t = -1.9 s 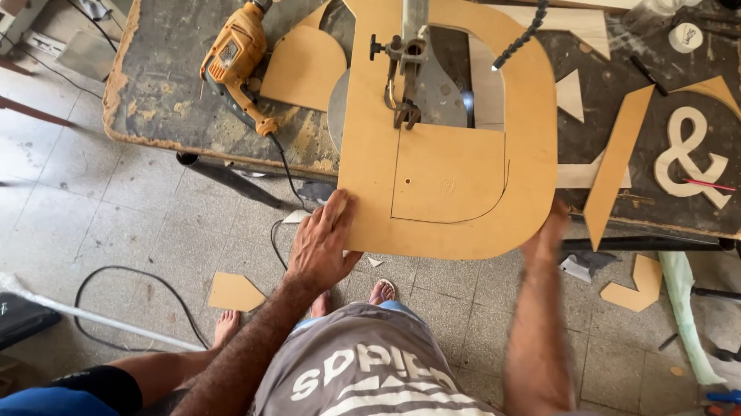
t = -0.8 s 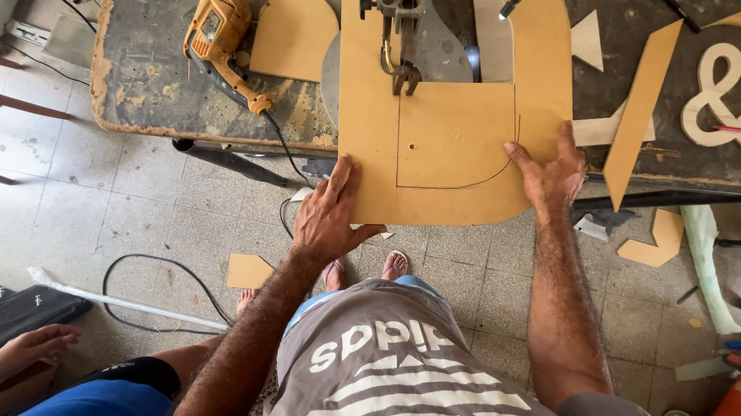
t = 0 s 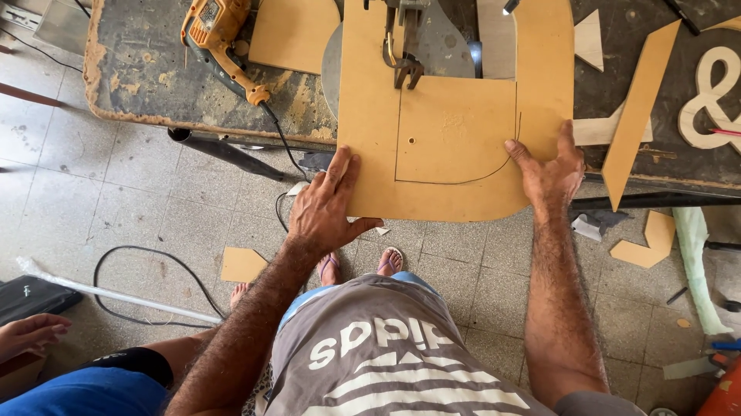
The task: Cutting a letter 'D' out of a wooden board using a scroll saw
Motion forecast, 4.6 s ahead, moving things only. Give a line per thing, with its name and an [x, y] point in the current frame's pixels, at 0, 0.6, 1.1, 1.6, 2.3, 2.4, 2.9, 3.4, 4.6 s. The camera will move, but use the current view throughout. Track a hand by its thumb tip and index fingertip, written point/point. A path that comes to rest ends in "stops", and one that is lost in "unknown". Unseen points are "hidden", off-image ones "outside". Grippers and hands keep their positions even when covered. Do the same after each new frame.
tan wooden letter-shaped board: [457, 89] [457, 88] [457, 88] [456, 87] [457, 85] [456, 85] [457, 83] [457, 81] [459, 73]
left hand: [380, 227]/[355, 157] [378, 224]/[355, 155] [379, 222]/[355, 155] [379, 222]/[355, 153] [379, 220]/[355, 150] [379, 220]/[355, 150] [380, 218]/[356, 149] [382, 216]/[357, 147] [382, 210]/[358, 140]
right hand: [513, 139]/[570, 127] [512, 137]/[570, 125] [511, 135]/[570, 125] [511, 132]/[569, 122] [511, 134]/[570, 122] [512, 131]/[570, 120] [513, 126]/[569, 118] [512, 123]/[570, 113] [513, 120]/[571, 110]

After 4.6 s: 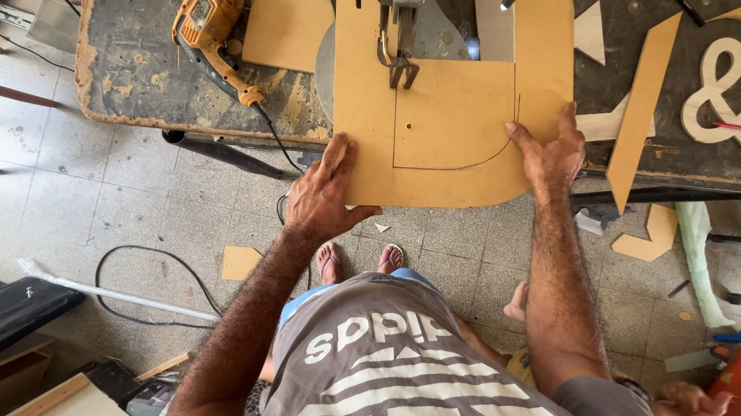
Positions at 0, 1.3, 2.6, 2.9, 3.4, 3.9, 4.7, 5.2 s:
tan wooden letter-shaped board: [455, 72] [455, 66] [455, 61] [455, 58] [455, 55] [455, 54] [454, 49] [453, 48]
left hand: [378, 213]/[353, 142] [379, 207]/[352, 136] [377, 198]/[352, 128] [377, 197]/[354, 127] [378, 194]/[354, 123] [378, 193]/[353, 120] [378, 188]/[353, 117] [378, 185]/[350, 112]
right hand: [512, 118]/[571, 107] [512, 111]/[571, 101] [512, 105]/[571, 96] [512, 104]/[572, 95] [511, 100]/[572, 91] [513, 99]/[572, 90] [511, 95]/[571, 85] [510, 97]/[577, 84]

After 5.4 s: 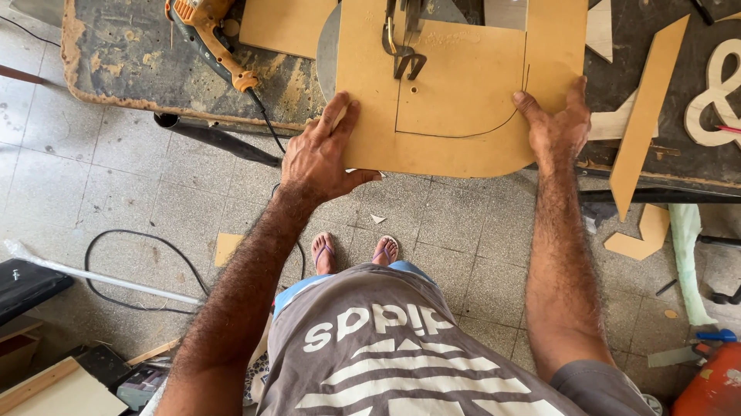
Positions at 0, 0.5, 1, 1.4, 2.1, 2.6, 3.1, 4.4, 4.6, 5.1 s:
tan wooden letter-shaped board: [462, 36] [463, 34] [463, 31] [463, 28] [465, 24] [464, 21] stops
left hand: [379, 178]/[353, 100] [380, 174]/[353, 97] [380, 170]/[353, 93] [381, 168]/[353, 90] [384, 166]/[353, 88] [383, 164]/[354, 86] [384, 160]/[354, 82] [383, 153]/[354, 73] [386, 152]/[356, 72] [388, 151]/[361, 68]
right hand: [517, 91]/[587, 79] [517, 87]/[586, 78] [517, 84]/[587, 74] [518, 79]/[586, 69] [518, 75]/[586, 65] [517, 73]/[587, 61] [519, 70]/[586, 59] [519, 66]/[587, 55] [518, 63]/[588, 54] [519, 60]/[589, 51]

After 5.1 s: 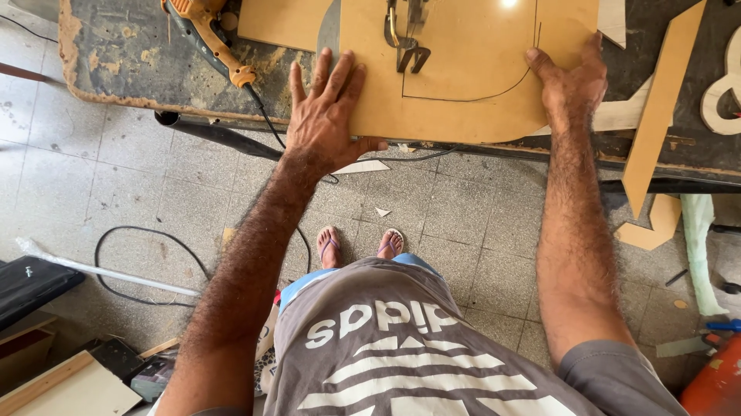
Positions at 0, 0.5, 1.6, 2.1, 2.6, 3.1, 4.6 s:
tan wooden letter-shaped board: [469, 5] [469, 8] [468, 13] [469, 17] [468, 18] [468, 20] [467, 32]
left hand: [391, 148]/[362, 62] [387, 136]/[362, 59] [386, 125]/[360, 48] [387, 120]/[361, 45] [387, 116]/[363, 41] [387, 116]/[361, 40] [382, 174]/[355, 103]
right hand: [528, 48]/[602, 38] [528, 45]/[602, 35] [528, 39]/[603, 25] [528, 35]/[601, 22] [526, 33]/[587, 8] [526, 32]/[590, 5] [526, 84]/[596, 73]

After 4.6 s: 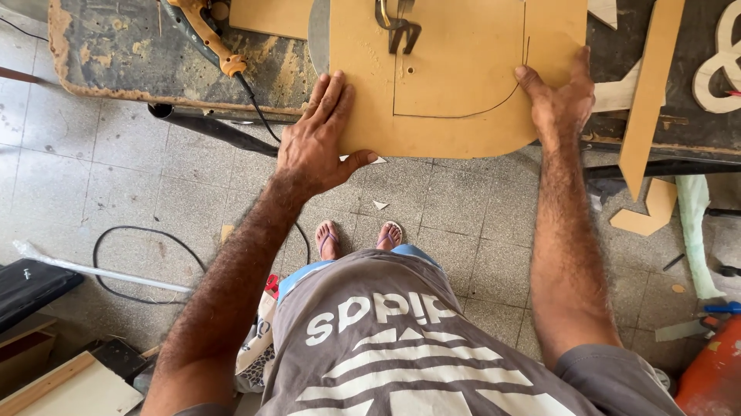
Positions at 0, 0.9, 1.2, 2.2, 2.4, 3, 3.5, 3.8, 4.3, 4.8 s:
tan wooden letter-shaped board: [459, 9] [458, 41] [457, 50] [394, 66] [362, 66] [337, 64] stops
left hand: [377, 154]/[349, 83] [374, 186]/[348, 118] [373, 193]/[347, 125] [314, 222]/[278, 138] [286, 218]/[247, 137] [259, 216]/[221, 137] [257, 212]/[219, 133] stops
right hand: [519, 63]/[588, 50] [518, 95]/[587, 80] [518, 104]/[585, 90] [453, 127]/[522, 98] [426, 132]/[489, 98] [399, 209]/[453, 124] [431, 155]/[447, 112] [433, 30]/[443, 44] [400, 30]/[454, 56] [407, 20]/[463, 54]

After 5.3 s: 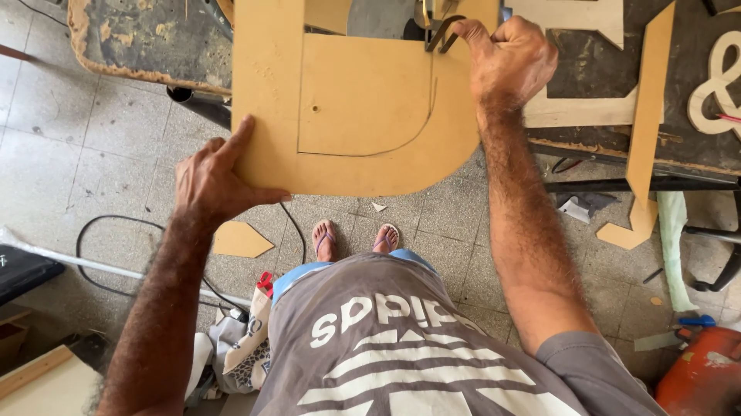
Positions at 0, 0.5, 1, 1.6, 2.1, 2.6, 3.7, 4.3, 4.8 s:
tan wooden letter-shaped board: [366, 50] [368, 44] [375, 38] [373, 37] [374, 36] [374, 35] [376, 30] stops
left hand: [285, 198]/[247, 116] [279, 191]/[247, 109] [280, 188]/[248, 101] [277, 184]/[247, 98] [278, 183]/[244, 96] [277, 183]/[245, 96] [278, 179]/[247, 92] stops
right hand: [450, 18]/[501, 56] [450, 133]/[473, 100] [432, 184]/[466, 114] [429, 180]/[461, 116] [434, 177]/[465, 115] [434, 175]/[464, 113] [435, 171]/[466, 108] [437, 169]/[467, 107] [437, 165]/[467, 104]

